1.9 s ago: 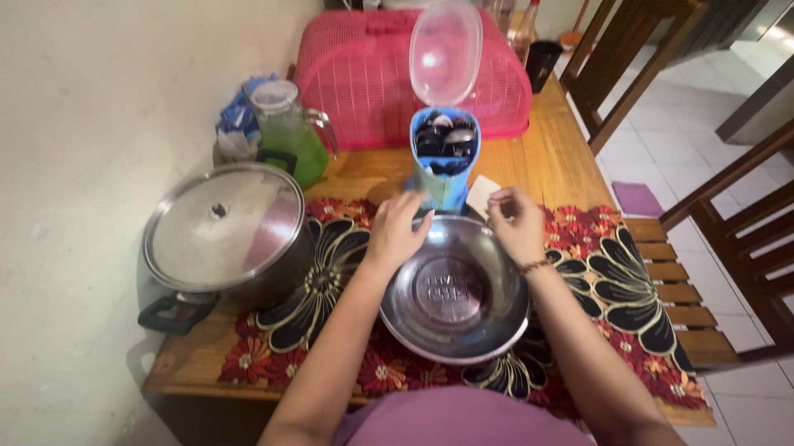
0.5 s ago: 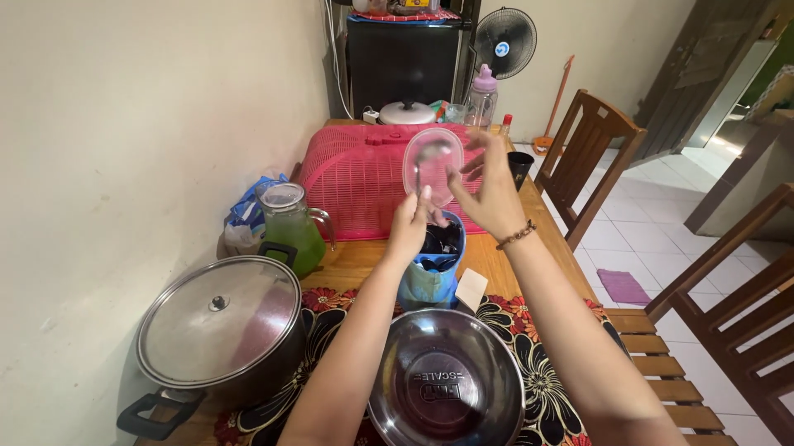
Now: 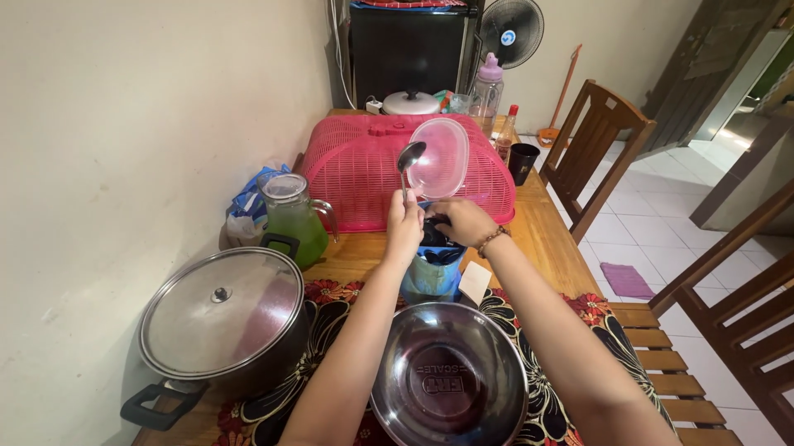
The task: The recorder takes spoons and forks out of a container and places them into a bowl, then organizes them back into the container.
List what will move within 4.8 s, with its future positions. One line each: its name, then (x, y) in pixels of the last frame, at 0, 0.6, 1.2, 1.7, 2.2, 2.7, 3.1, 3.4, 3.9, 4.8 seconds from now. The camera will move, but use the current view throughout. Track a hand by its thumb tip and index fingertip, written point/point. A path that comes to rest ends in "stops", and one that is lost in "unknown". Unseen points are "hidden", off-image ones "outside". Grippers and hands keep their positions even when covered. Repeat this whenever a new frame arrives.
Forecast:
bunch of metal spoons: hidden hidden (438, 199) (441, 173) (435, 290) (434, 329) (435, 328) (438, 326) (432, 330) (427, 331)
metal spoon: hidden hidden hidden hidden (462, 276) (467, 367) (462, 370) (459, 372) (474, 375) (461, 377)
left hand: (410, 191)/(422, 192) (401, 198)/(414, 210) (444, 190)/(431, 190) (454, 182)/(438, 176) (442, 297)/(445, 304) (439, 333)/(440, 331) (441, 332)/(443, 330) (439, 325)/(440, 325) (440, 333)/(437, 332) (438, 333)/(437, 331)
right hand: (434, 228)/(429, 217) (429, 226)/(425, 220) (446, 173)/(443, 168) (451, 167)/(473, 144) (466, 273)/(460, 294) (466, 333)/(471, 352) (460, 335)/(463, 351) (455, 328)/(458, 343) (466, 345)/(470, 356) (460, 314)/(453, 320)

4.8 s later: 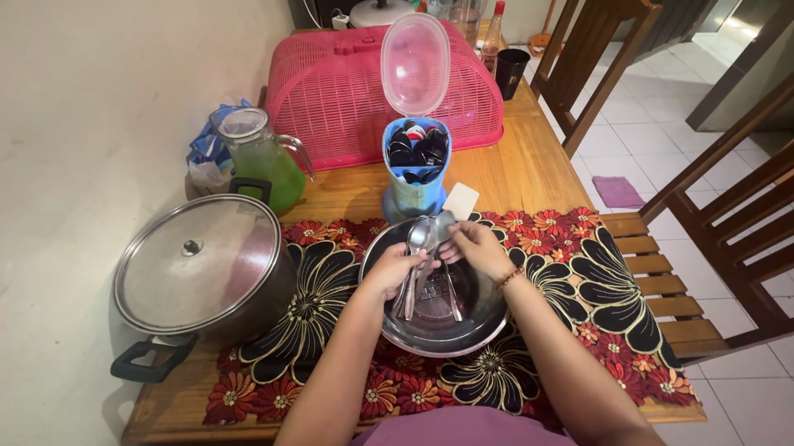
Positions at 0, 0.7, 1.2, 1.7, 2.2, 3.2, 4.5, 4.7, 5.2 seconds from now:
metal spoon: (438, 238) (444, 284) (444, 284) (444, 284) (444, 284) (444, 284) (444, 284) hidden hidden
metal spoon: hidden hidden hidden hidden hidden hidden (451, 229) (450, 263) (449, 291)
right hand: (448, 230)/(442, 238) (453, 244)/(452, 240) (449, 239)/(453, 232) (441, 237)/(443, 245) (444, 233)/(437, 236) (604, 198)/(583, 185) (473, 210)/(475, 210) (455, 231)/(457, 228) (445, 241)/(441, 243)

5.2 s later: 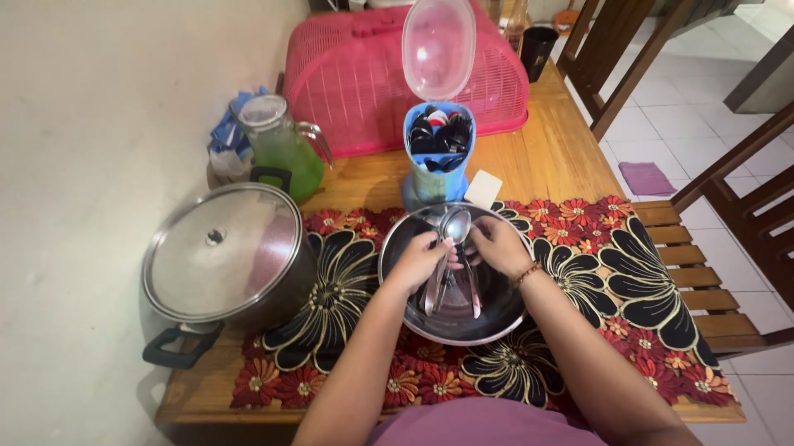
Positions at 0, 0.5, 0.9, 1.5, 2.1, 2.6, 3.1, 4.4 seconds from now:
bunch of metal spoons: (445, 243) (442, 241) (439, 239) (436, 240) (436, 239) (434, 242) (434, 241) (427, 244)
left hand: (452, 240)/(453, 241) (448, 233)/(444, 230) (445, 232)/(447, 234) (450, 232)/(446, 234) (443, 231)/(443, 235) (445, 234)/(443, 234) (446, 234)/(440, 233) (433, 220)/(441, 229)

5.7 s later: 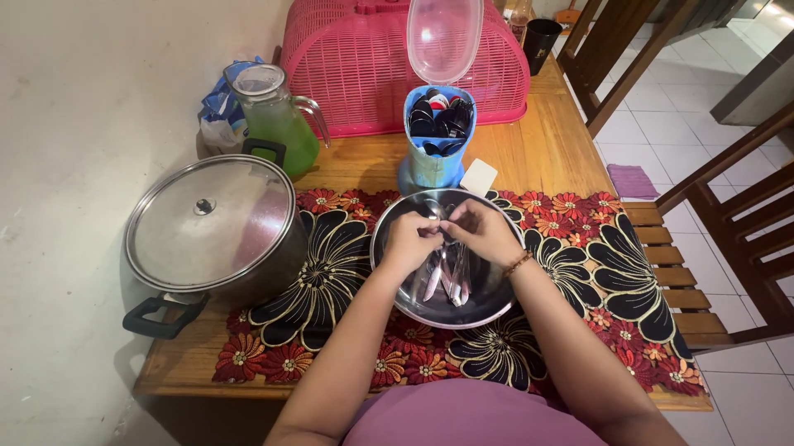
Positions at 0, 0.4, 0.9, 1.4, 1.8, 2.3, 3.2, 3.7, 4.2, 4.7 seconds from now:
red plastic spoon: hidden hidden hidden hidden hidden hidden hidden (443, 28) (423, 49) (420, 52)
white plastic spoon: hidden hidden hidden hidden hidden hidden hidden (427, 22) (407, 45) (403, 46)
left hand: (439, 238)/(439, 222) (437, 241)/(438, 237) (438, 249)/(439, 244) (451, 224)/(449, 211) (427, 123)/(429, 111) (428, 119)/(429, 115) (448, 92)/(422, 71) (438, 52)/(438, 41) (426, 74)/(423, 84) (422, 75)/(427, 87)
right hand: (443, 228)/(448, 220) (439, 233)/(438, 220) (444, 242)/(441, 227) (462, 213)/(457, 194) (455, 97)/(452, 87) (435, 103)/(437, 98) (454, 38)/(449, 42) outside (439, 101)/(444, 89) (441, 96)/(440, 91)

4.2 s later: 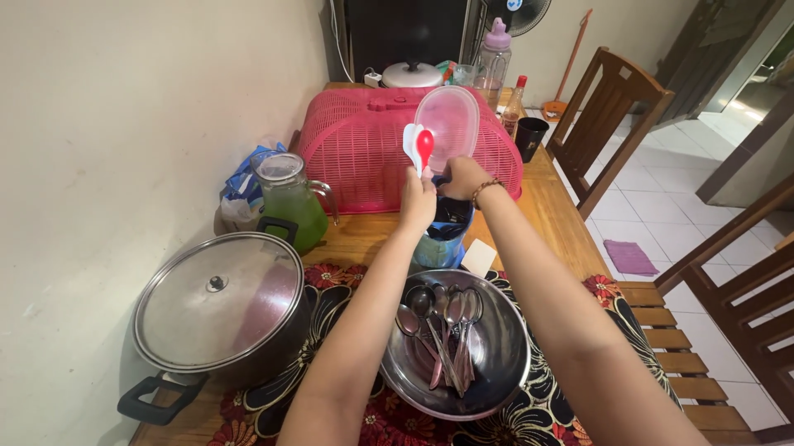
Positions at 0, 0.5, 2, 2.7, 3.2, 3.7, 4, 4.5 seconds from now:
red plastic spoon: (424, 149) (422, 151) (417, 128) (436, 271) (431, 318) (424, 311) (421, 316) (429, 320)
black plastic fork: hidden hidden (461, 136) (440, 246) (433, 289) (420, 288) (418, 290) (426, 295)
white plastic spoon: hidden hidden hidden (455, 247) (447, 301) (466, 306) (469, 336) (467, 375)
white plastic spoon: hidden hidden hidden hidden hidden (435, 290) (437, 294) (450, 312)
white plastic spoon: (411, 145) (407, 146) (403, 118) (431, 217) (438, 264) (426, 263) (422, 266) (435, 275)
left hand: (427, 170)/(424, 176) (423, 171)/(428, 180) (464, 150)/(422, 123) (454, 263)/(453, 260) (444, 299)/(448, 305) (431, 302)/(439, 307) (434, 308)/(437, 309) (443, 306)/(445, 316)
right hand: (440, 191)/(444, 180) (441, 186)/(441, 181) (473, 121)/(471, 115) (461, 264)/(468, 244) (458, 298)/(457, 294) (484, 300)/(480, 303) (469, 323)/(476, 312) (463, 301)/(459, 309)

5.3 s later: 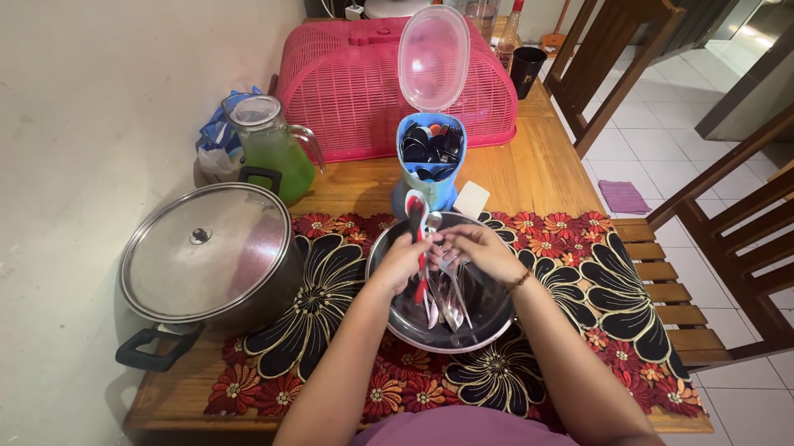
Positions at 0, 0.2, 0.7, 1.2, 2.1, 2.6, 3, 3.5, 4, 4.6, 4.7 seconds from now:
red plastic spoon: (421, 254) (428, 258) (421, 251) (429, 254) (431, 245) (437, 246) (446, 252) (419, 295) stops
black plastic fork: (416, 222) (429, 227) (417, 222) (431, 232) (430, 230) (434, 237) (421, 221) (428, 237) (421, 225) (423, 236) (432, 231)
white plastic spoon: (417, 201) (426, 205) (416, 203) (431, 208) (441, 214) (445, 217) (434, 219) (442, 231) (440, 253) (437, 261) (437, 261)
left hand: (433, 236)/(438, 237) (444, 243)/(444, 243) (432, 241)/(437, 244) (445, 245)/(451, 249) (440, 246)/(435, 243) (444, 240)/(447, 249) (433, 232)/(438, 238) (447, 246)/(443, 258) (427, 230)/(431, 242) (434, 234)/(429, 229) (428, 234)/(423, 231)
right hand: (449, 237)/(439, 233) (446, 239)/(444, 237) (458, 236)/(461, 233) (458, 231)/(455, 235) (447, 233)/(446, 234) (450, 233)/(448, 237) (456, 230)/(456, 236) (449, 231)/(447, 238) (449, 230)/(459, 243) (447, 229)/(444, 232) (452, 222)/(446, 221)

